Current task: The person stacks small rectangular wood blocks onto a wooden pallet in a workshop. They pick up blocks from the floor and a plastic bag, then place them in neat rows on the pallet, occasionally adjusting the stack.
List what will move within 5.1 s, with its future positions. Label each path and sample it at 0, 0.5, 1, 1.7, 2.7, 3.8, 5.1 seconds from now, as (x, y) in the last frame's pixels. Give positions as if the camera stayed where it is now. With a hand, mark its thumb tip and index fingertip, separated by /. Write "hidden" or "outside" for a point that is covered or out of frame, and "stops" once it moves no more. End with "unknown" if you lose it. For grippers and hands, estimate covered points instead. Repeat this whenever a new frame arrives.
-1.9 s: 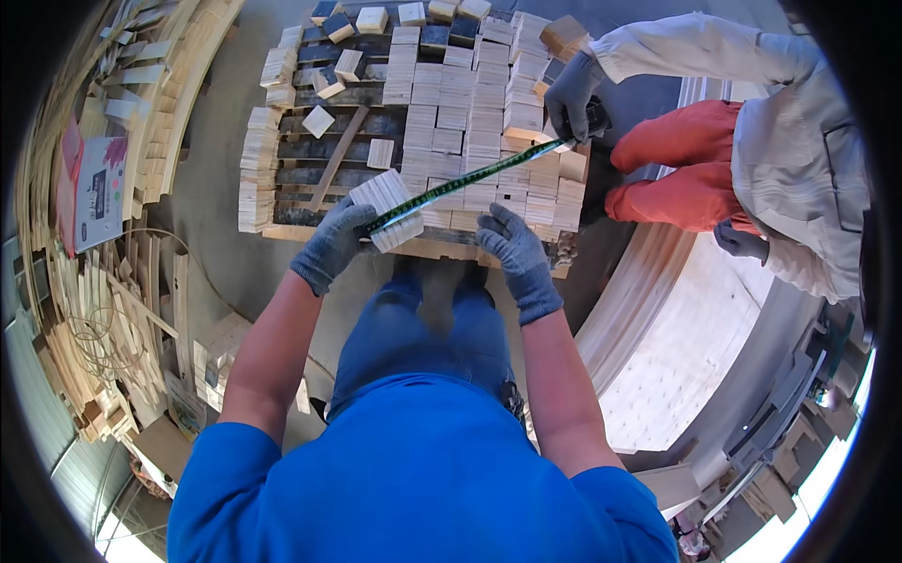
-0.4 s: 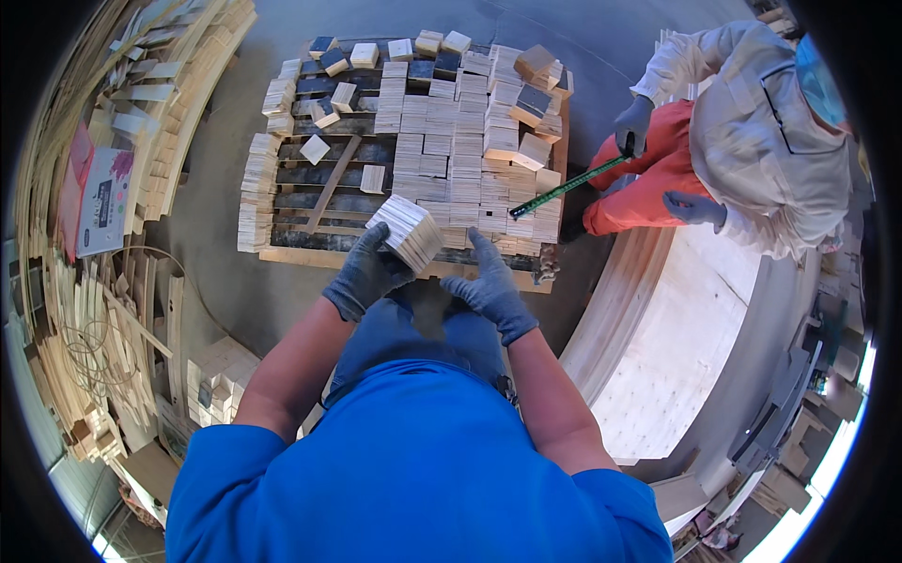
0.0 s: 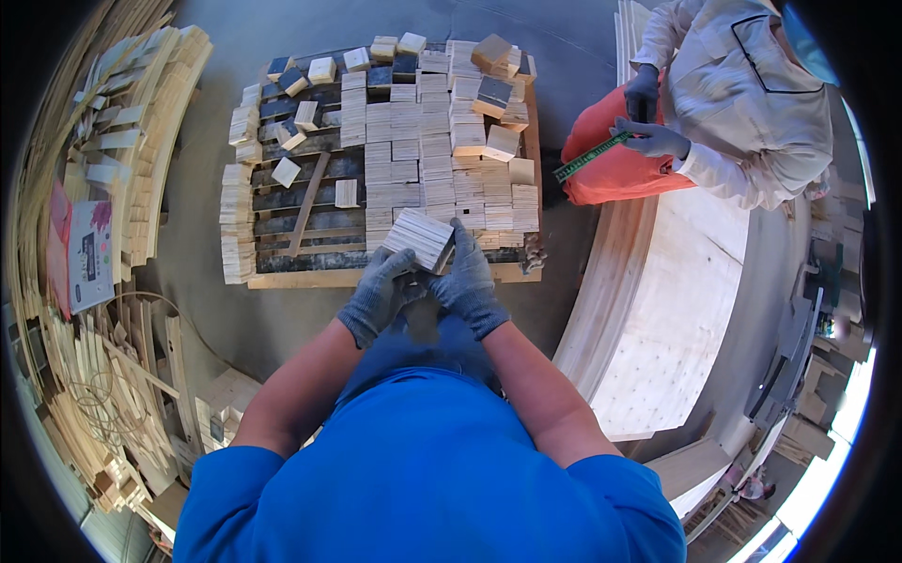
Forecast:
layered plywood block: (420, 241) (454, 253) (436, 258) (425, 283) (376, 197) (398, 180) (358, 179)
left hand: (406, 253)/(412, 243) (424, 276)/(404, 241) (434, 259)/(432, 250) (422, 283)/(417, 270) (345, 275)/(327, 266) (358, 200)/(336, 185) (339, 211)/(337, 208)
right hand: (415, 265)/(456, 218) (470, 259)/(463, 250) (451, 258)/(462, 241) (432, 284)/(447, 262) (388, 218)/(384, 169) (398, 201)/(417, 158) (370, 194)/(366, 157)

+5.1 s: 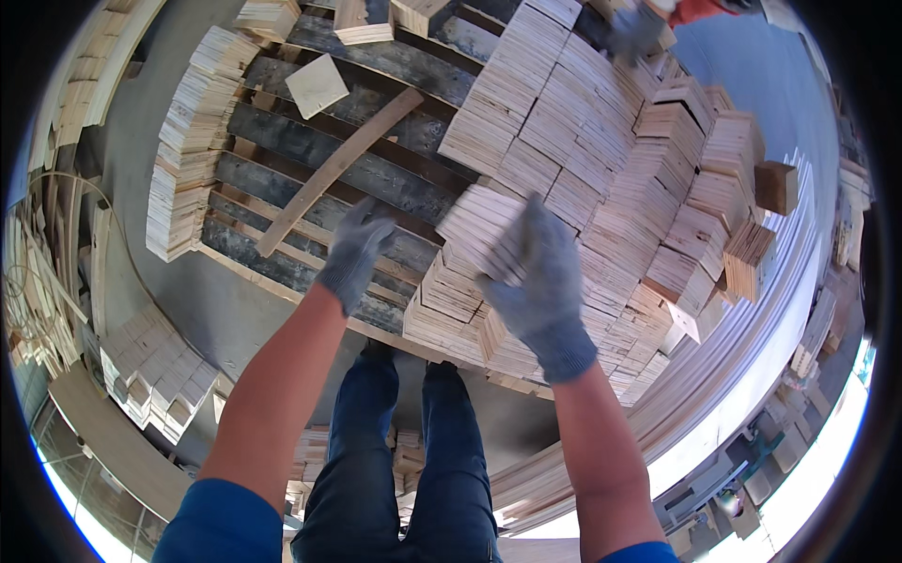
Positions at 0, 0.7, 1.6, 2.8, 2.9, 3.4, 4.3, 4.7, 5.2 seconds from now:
layered plywood block: (486, 232) (451, 180) stops
thin brown wooden slat: (335, 166) (335, 166) (339, 130) (428, 384) (431, 383) hidden hidden hidden hidden
left hand: (388, 221)/(385, 203) (422, 183)/(422, 173) (302, 204)/(293, 183) (280, 455)/(272, 443) (281, 459)/(273, 446) (314, 512)/(297, 493) (226, 488)/(222, 475) (195, 482)/(191, 469) (80, 422)/(80, 421)
right hand: (488, 274)/(534, 196) (477, 225)/(505, 165) (528, 308)/(559, 269) (473, 431)/(484, 409) (476, 432)/(488, 410) (569, 457)/(585, 428) (293, 507)/(293, 469) (286, 478)/(288, 436) (98, 391)/(91, 332)

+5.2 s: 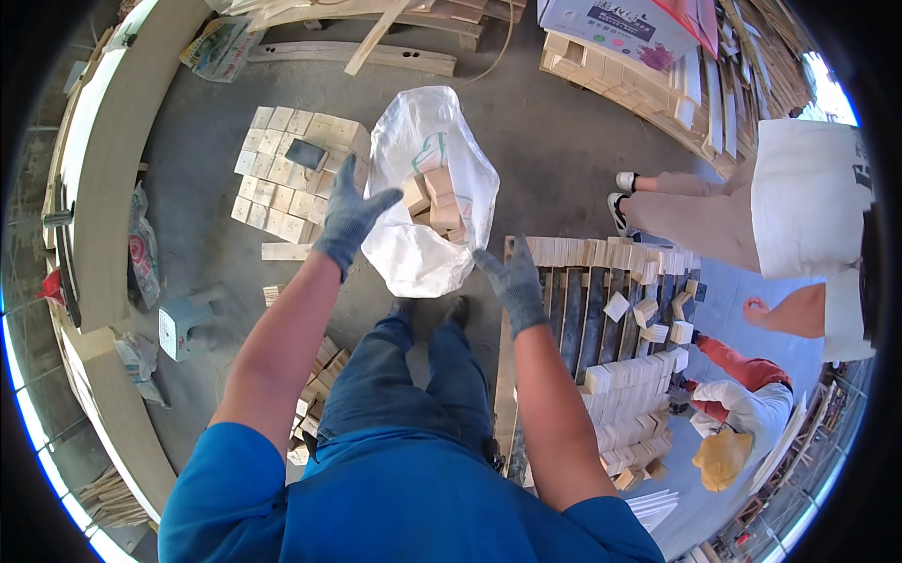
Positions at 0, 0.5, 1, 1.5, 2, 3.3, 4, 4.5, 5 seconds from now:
white printed woven sack of blocks: (428, 193) (436, 245) (423, 276) (367, 331) (264, 310) (175, 277) stops
left hand: (396, 191)/(352, 158) (382, 223)/(388, 227) (331, 266)/(343, 273) (248, 344)/(267, 344) (148, 354)/(158, 348) (224, 381)/(220, 384) (208, 319)/(212, 317) (216, 383)/(216, 382) (189, 340)/(187, 346)
right hand: (481, 255)/(520, 238) (498, 266)/(495, 263) (492, 301)/(492, 298) (400, 319)/(403, 320) (234, 309)/(247, 308) (368, 296)/(370, 293) (379, 267)/(384, 270) (352, 224)/(358, 225) (298, 291)/(310, 287)

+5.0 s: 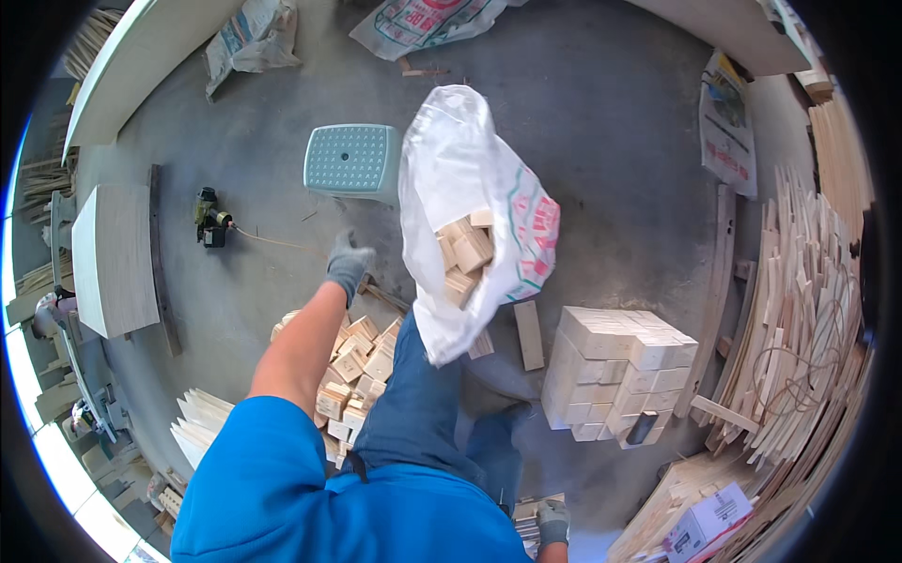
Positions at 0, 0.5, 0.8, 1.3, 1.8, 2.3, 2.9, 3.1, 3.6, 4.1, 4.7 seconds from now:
light blue plastic stool: (352, 162) (310, 180) (286, 191) (251, 209) (507, 351) (717, 444) (576, 476) (560, 463) (493, 420) (453, 434) (498, 436)
left hand: (367, 255)/(346, 235) (330, 214)/(316, 196) (311, 236)/(299, 220) (292, 228)/(283, 208) (444, 114)/(408, 55) (701, 502)/(704, 496) (577, 518)/(589, 509) (564, 510)/(574, 502) (501, 474)/(503, 465) (461, 501)/(458, 484) (652, 469)/(670, 477)
right hand: (548, 504)/(550, 503) (527, 462)/(534, 462) (509, 456)/(515, 459) (499, 478)/(503, 478) (483, 501)/(479, 498) (494, 547)/(490, 542) (539, 562)/(536, 559) (537, 548)/(534, 545) (522, 526)/(520, 523) (546, 518)/(546, 516) (572, 519)/(579, 517)

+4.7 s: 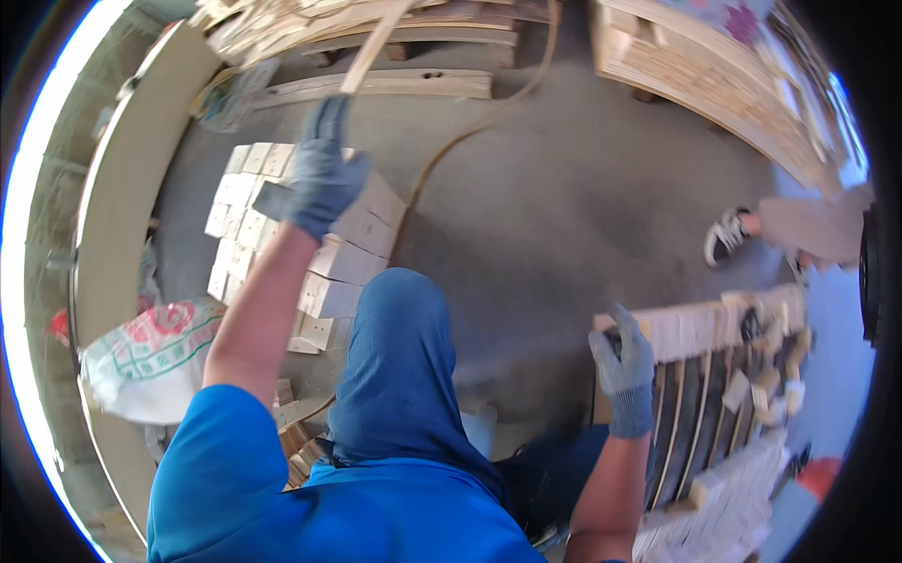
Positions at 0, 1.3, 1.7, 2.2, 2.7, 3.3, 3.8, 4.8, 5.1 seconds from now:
black smartphone: (273, 201) (273, 201) (273, 201) (289, 214) (302, 321) (323, 412) (328, 403) (333, 419) (334, 424)
left hand: (359, 155)/(344, 103) (280, 242)/(276, 219) (262, 275)/(233, 251) (279, 221)/(294, 188) unknown
right hand: (594, 341)/(609, 316) (634, 477)/(656, 453) (640, 452)/(671, 419) (597, 385)/(613, 351) (584, 398)/(610, 371) (597, 413)/(612, 388) (648, 435)/(678, 390) (607, 311)/(627, 264) (604, 261)/(624, 221)

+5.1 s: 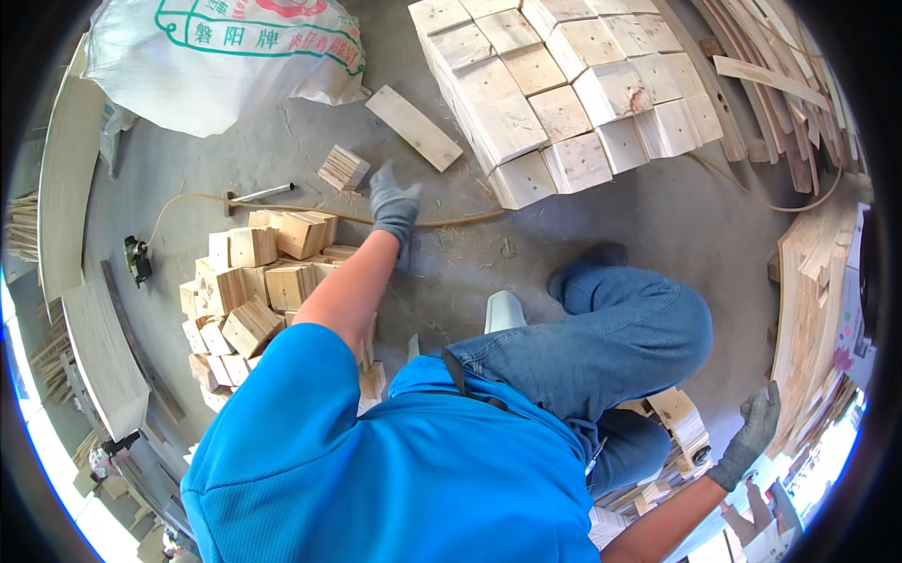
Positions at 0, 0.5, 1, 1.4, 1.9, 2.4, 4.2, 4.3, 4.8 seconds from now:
pale wood block: (613, 91) (613, 91) (613, 91) (613, 91) (613, 91) (613, 91) (633, 529) (593, 523) (595, 537)
pale wood block: hidden hidden hidden hidden hidden hidden (711, 463) (702, 454) (692, 467)
left hand: (419, 186)/(390, 159) (370, 191)/(373, 162) (348, 214)/(345, 191) (344, 193)/(315, 178) (347, 191)/(333, 190) (593, 120)/(577, 50) (711, 470)/(726, 447) (703, 462)/(718, 441) (688, 473)/(703, 459)
right hand: (762, 395)/(770, 384) (757, 400)/(766, 391) (753, 397)/(763, 388) (749, 397)/(757, 389) (743, 409)/(754, 400) (758, 313)/(773, 306) (618, 511)/(631, 531) (581, 511)/(596, 525) (615, 503)/(625, 519)

